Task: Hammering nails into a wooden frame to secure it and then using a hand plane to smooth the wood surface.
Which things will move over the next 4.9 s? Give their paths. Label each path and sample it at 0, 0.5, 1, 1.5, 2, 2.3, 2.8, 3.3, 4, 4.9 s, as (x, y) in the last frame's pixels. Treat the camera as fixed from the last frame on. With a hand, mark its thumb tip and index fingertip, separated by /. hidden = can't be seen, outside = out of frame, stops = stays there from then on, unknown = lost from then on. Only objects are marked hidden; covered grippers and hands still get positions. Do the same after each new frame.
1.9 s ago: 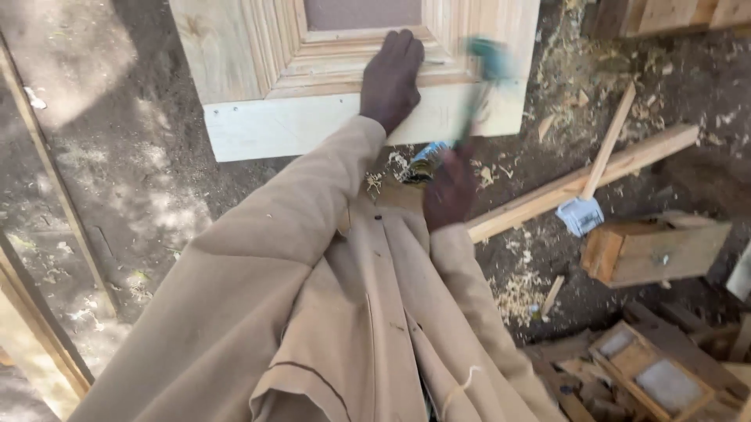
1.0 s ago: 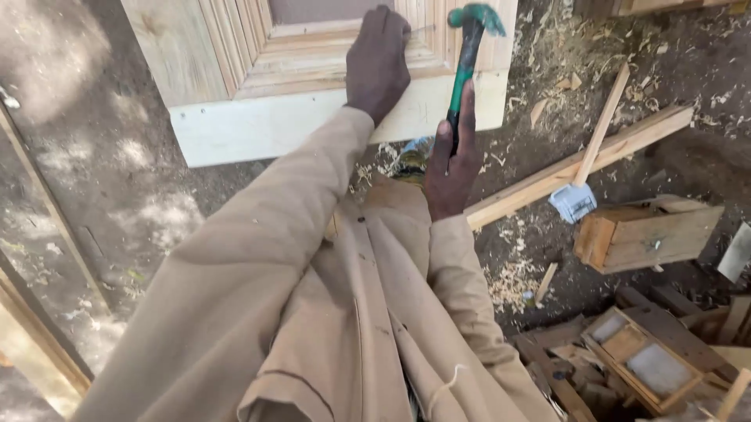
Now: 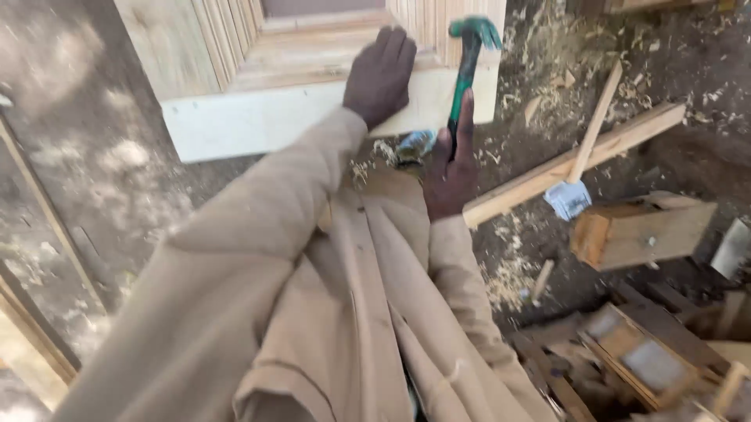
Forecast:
green and black claw hammer: (465, 80) (460, 78) (490, 56) (464, 75) (455, 66) (436, 58) (472, 78) (466, 102) (474, 123) (436, 134)
long steel nail: (424, 50) (413, 45) (413, 41) (430, 52) (404, 25) (403, 29) (419, 44) (430, 60) (430, 80) (407, 80)
left hand: (394, 83)/(404, 68) (397, 52)/(398, 54) (392, 58)/(398, 53) (399, 90)/(412, 71) (392, 40)/(390, 43) (392, 43)/(393, 44) (397, 57)/(402, 56) (404, 62)/(411, 64) (403, 69)/(413, 61) (387, 69)/(391, 72)
right hand: (449, 144)/(469, 108) (445, 128)/(466, 91) (467, 115)/(497, 74) (450, 138)/(470, 107) (444, 115)/(464, 77) (436, 102)/(454, 66) (462, 128)/(482, 89) (448, 148)/(470, 116) (456, 144)/(478, 115) (425, 176)/(442, 147)

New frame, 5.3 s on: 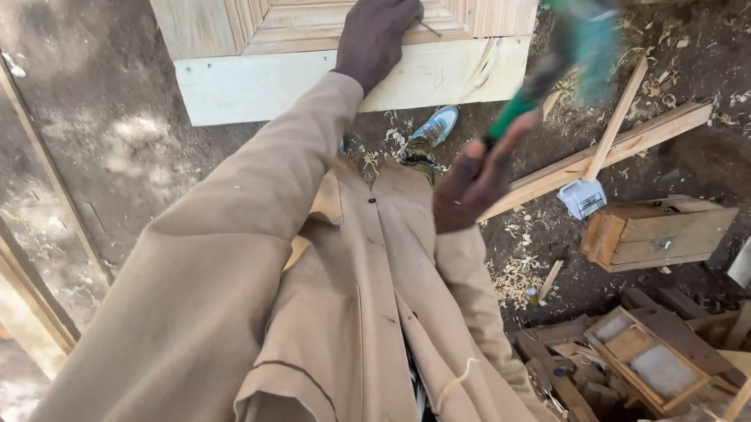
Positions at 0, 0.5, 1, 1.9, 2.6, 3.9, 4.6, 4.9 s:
green and black claw hammer: (528, 96) (463, 105) (395, 89) (394, 82) (327, 109) (338, 92) (294, 66) (295, 37)
long steel nail: (428, 28) (416, 71) (364, 33) hidden (263, 53) (259, 62) (268, 34) (271, 31)
left hand: (407, 24)/(412, 23) (377, 90)/(396, 78) (336, 34)/(339, 34) (331, 29)/(339, 29) (235, 57)/(241, 56) (239, 83)/(245, 80) (243, 34)/(247, 37) (243, 42)/(250, 38)
right hand: (465, 141)/(481, 123) (444, 149)/(469, 119) (391, 144)/(409, 105) (396, 132)/(409, 101) (331, 158)/(342, 115) (339, 143)/(353, 101) (306, 125)/(309, 74) (311, 102)/(313, 51)

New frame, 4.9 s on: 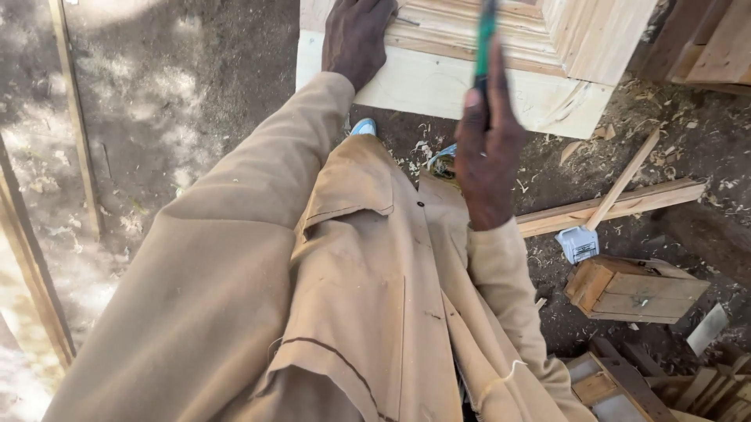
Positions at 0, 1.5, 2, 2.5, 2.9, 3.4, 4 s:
green and black claw hammer: (486, 33) (450, 46) (461, 30) (470, 26) (458, 27) (508, 4) (490, 55)
long steel nail: (405, 20) outside (419, 0) (422, 3) (420, 7) (422, 12) (426, 13)
left hand: (374, 23)/(385, 21) outside (394, 10)/(400, 8) (391, 30)/(402, 25) (395, 27)/(401, 29) (391, 28)/(401, 28) (409, 47)/(416, 38)
right hand: (473, 94)/(497, 50) (444, 97)/(463, 59) (454, 103)/(475, 66) (455, 87)/(481, 46) (449, 89)/(467, 46) (479, 81)/(508, 37) (473, 103)/(497, 67)

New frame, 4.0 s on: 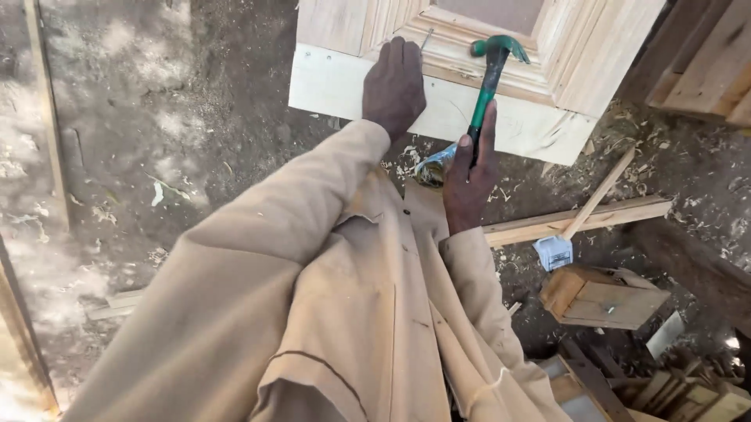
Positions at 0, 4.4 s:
green and black claw hammer: (486, 94) (427, 23)
right hand: (467, 139)/(492, 104) (419, 84)/(439, 40)

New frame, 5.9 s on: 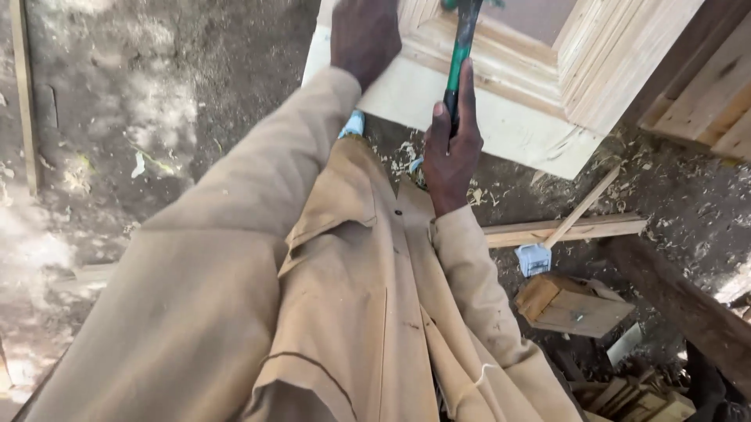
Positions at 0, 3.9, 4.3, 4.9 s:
green and black claw hammer: (461, 52) outside outside (484, 8)
right hand: (442, 109)/(468, 70) (462, 24)/outside outside (458, 60)/(487, 19)

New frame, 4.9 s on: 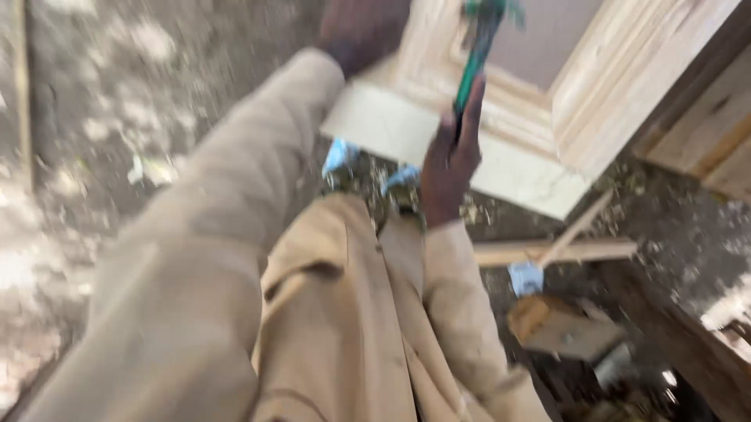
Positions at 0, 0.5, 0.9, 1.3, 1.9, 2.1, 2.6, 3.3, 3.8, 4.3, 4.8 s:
green and black claw hammer: (475, 63) (479, 67) (469, 2) outside (482, 29) (498, 23) outside outside outside outside outside
left hand: outside (402, 7)/(405, 11) (400, 5)/(406, 7) (399, 17)/outside outside/(440, 3) outside outside outside outside outside outside
right hand: (448, 110)/(478, 73) (462, 120)/(486, 79) (452, 73)/(478, 26) (485, 61)/(521, 6) (473, 91)/(495, 50) (493, 80)/(512, 37) outside outside outside outside outside

